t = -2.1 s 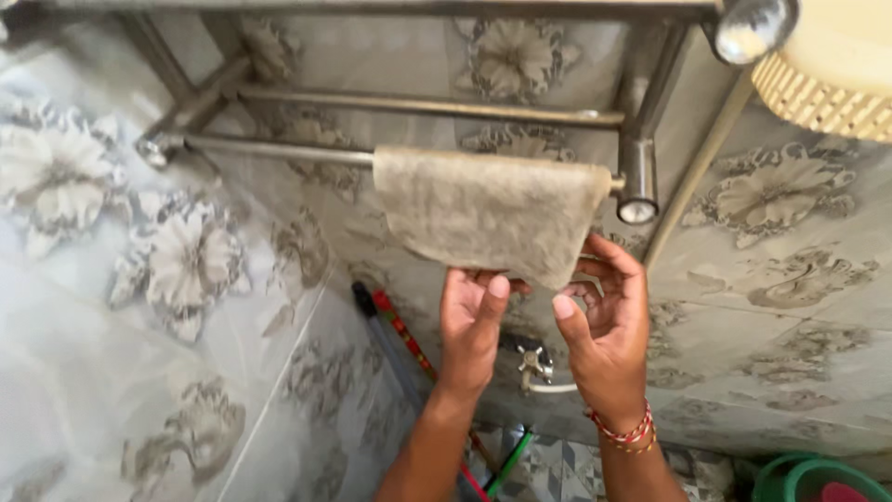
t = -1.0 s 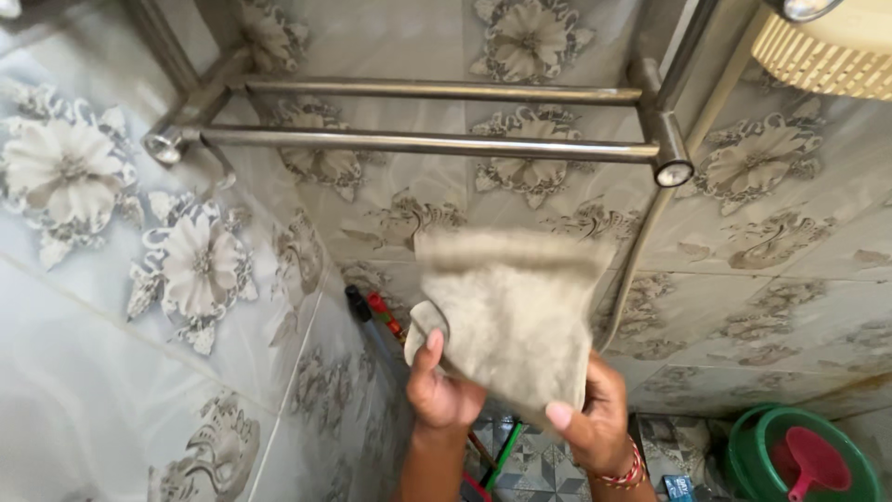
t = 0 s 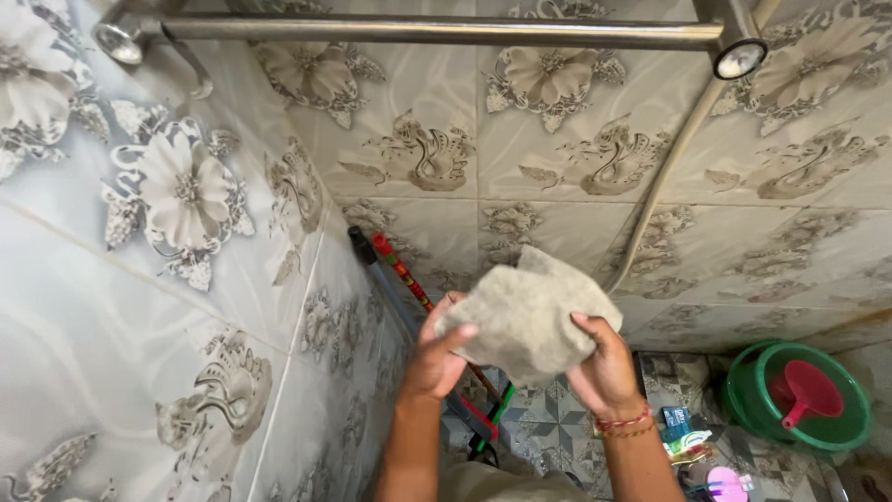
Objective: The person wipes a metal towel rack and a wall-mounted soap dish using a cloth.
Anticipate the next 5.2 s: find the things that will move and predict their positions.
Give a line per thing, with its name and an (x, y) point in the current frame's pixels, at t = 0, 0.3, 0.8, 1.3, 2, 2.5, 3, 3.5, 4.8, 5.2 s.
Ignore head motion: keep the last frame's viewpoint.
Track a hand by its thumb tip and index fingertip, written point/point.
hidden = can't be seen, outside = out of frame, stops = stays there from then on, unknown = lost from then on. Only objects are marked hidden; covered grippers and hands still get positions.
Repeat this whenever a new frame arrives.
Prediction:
beige cleaning cloth: (527, 318) (540, 338) (529, 317) (549, 324) (586, 303) (757, 280) (798, 24) (775, 83) (738, 86) (728, 119)
left hand: (473, 326)/(474, 296) (496, 326)/(480, 280) (462, 296)/(472, 269) (510, 307)/(494, 270) (521, 299)/(511, 297) (601, 222)/(586, 217) (723, 109)/(758, 56) (711, 70)/(754, 0) (664, 72)/(719, 9) (622, 54)/outside
right hand: (580, 315)/(555, 296) (562, 340)/(547, 317) (554, 332)/(577, 277) (571, 321)/(598, 262) (613, 312)/(587, 287) (790, 330)/(750, 259) (768, 111)/(726, 81) (776, 107)/(784, 46) (776, 108)/(753, 40) (729, 132)/(746, 81)

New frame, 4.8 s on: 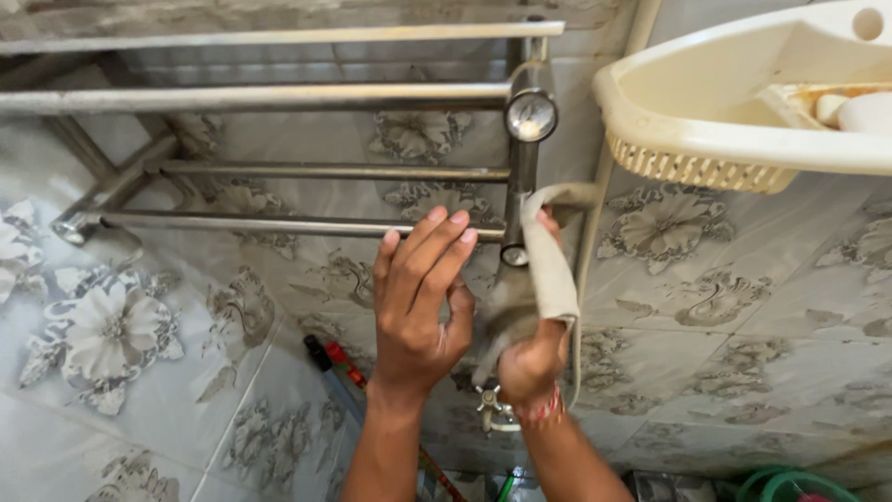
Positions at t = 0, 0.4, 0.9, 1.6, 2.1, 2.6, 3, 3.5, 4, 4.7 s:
beige cleaning cloth: (538, 272) (552, 290) (540, 330) (496, 240) (510, 254) (515, 270) (479, 251) (476, 256) (505, 244) (439, 253)
left hand: (450, 274)/(469, 239) (415, 259)/(422, 224) (409, 272)/(414, 237) (373, 268)/(363, 237) (369, 271)/(366, 238) (364, 278)/(363, 242) (356, 282)/(356, 241) (360, 278)/(356, 241) (327, 268)/(318, 231) (322, 265)/(308, 226)
right hand: (552, 303)/(541, 237) (541, 308)/(564, 257) (502, 342)/(550, 289) (450, 255)/(453, 208) (434, 243)/(451, 218) (469, 263)/(495, 231) (419, 281)/(473, 231) (393, 277)/(429, 222) (447, 262)/(464, 210) (389, 261)/(386, 210)

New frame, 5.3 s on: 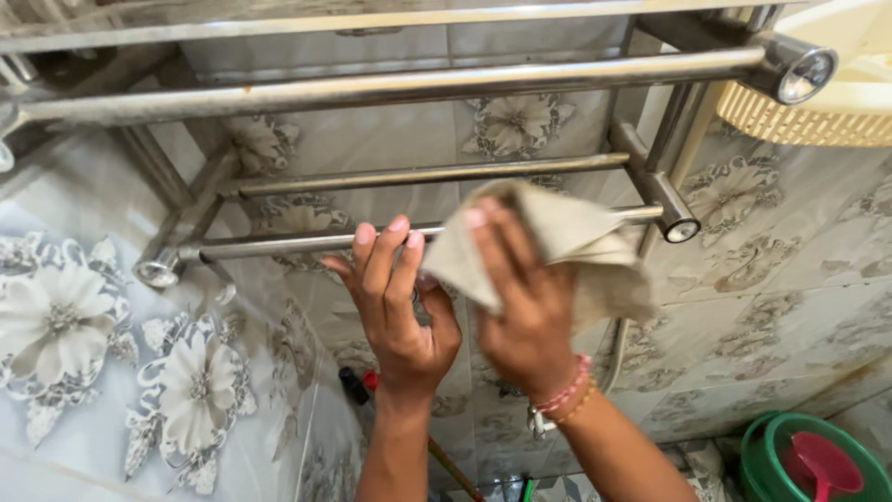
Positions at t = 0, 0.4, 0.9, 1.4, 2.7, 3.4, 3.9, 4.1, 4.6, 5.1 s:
beige cleaning cloth: (551, 248) (623, 246) (579, 260) (531, 223) (517, 250) (491, 246) (539, 227) (617, 226) (566, 229) (486, 226)
left hand: (421, 278)/(416, 240) (424, 277)/(429, 238) (419, 276)/(425, 237) (408, 273)/(405, 233) (311, 304)/(299, 249) (294, 303)/(273, 254) (345, 286)/(325, 239) (351, 286)/(333, 239) (410, 279)/(386, 242) (348, 273)/(315, 228)
right hand: (482, 269)/(494, 216) (565, 250)/(578, 200) (534, 264)/(528, 218) (475, 229)/(480, 203) (484, 225)/(444, 200) (446, 233)/(431, 213) (483, 232)/(486, 217) (577, 237)/(573, 213) (521, 235)/(514, 216) (447, 233)/(430, 203)

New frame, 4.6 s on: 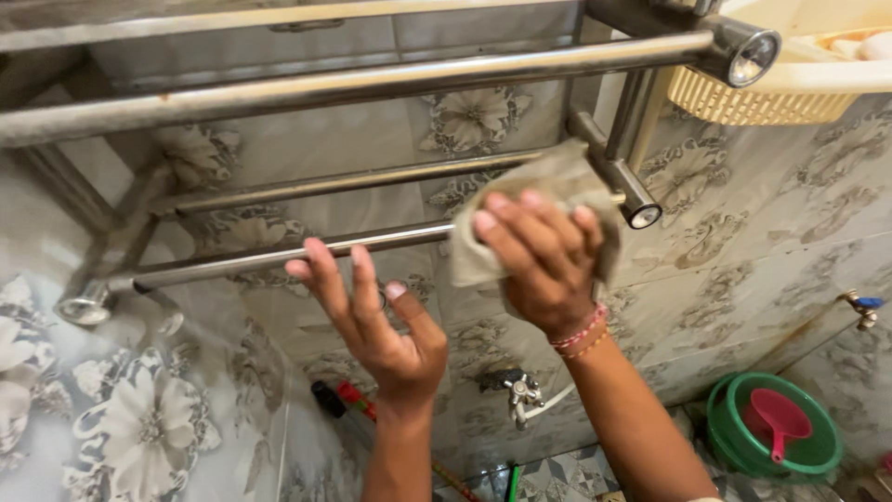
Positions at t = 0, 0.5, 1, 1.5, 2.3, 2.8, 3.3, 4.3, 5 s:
beige cleaning cloth: (537, 220) (461, 225) (417, 224) (334, 246) (275, 268) (179, 324) (97, 364) (120, 345) (242, 328)
small metal sliding hook: (156, 307) (156, 307) (156, 307) (156, 307) (156, 307) (156, 307) hidden hidden (223, 288)
left hand: (386, 283)/(359, 249) (320, 284)/(282, 241) (264, 286)/(216, 241) (221, 323)/(158, 288) (201, 359)/(100, 331) (190, 370)/(87, 345) (173, 424)/(75, 405) (185, 408)/(136, 361) (228, 359)/(155, 347)
right hand: (493, 229)/(486, 212) (422, 234)/(403, 206) (409, 221)/(364, 197) (308, 258)/(266, 248) (264, 297)/(204, 299) (178, 320)/(75, 304) (90, 339)/outside (145, 385)/(64, 386) (241, 249)/(170, 232)

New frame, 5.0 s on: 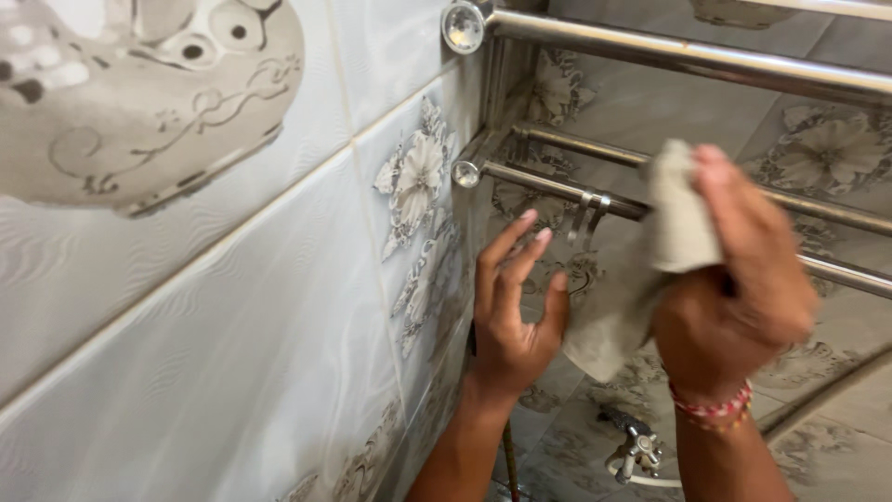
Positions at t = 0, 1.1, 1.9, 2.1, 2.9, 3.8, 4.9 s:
beige cleaning cloth: (655, 258) (704, 229) (555, 194) (547, 204) (486, 212) (576, 216) (567, 226)
small metal sliding hook: (585, 218) hidden hidden hidden hidden (497, 192) (497, 192)
left hand: (561, 270)/(546, 230) (574, 202)/(581, 179) (518, 220)/(496, 200) (528, 230)/(488, 190) (515, 268)/(483, 225) (556, 264)/(538, 218) (531, 257)/(505, 203)
right hand: (691, 203)/(698, 166) (707, 227)/(682, 192) (537, 183)/(523, 135) (533, 214)/(520, 149) (494, 220)/(462, 171) (591, 198)/(568, 167) (561, 220)/(533, 200)

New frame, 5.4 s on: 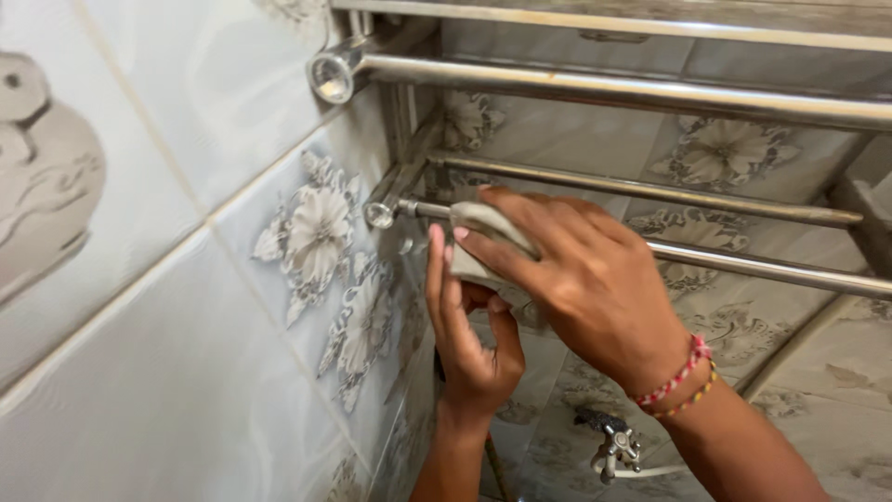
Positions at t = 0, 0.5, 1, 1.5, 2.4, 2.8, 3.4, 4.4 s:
beige cleaning cloth: (499, 251) (509, 252) (479, 256) (559, 278) (527, 264) (574, 285) (575, 247) (698, 299)
left hand: (488, 294)/(450, 246) (482, 297)/(442, 247) (465, 314)/(427, 273) (494, 288)/(479, 233) (486, 280)/(468, 228) (501, 281)/(505, 216) (517, 277)/(503, 223) (574, 285)/(582, 230)
right hand: (518, 260)/(473, 233) (533, 253)/(477, 231) (489, 273)/(435, 231) (587, 245)/(543, 178) (564, 251)/(503, 211) (607, 241)/(559, 186) (591, 238)/(568, 174) (684, 308)/(647, 273)

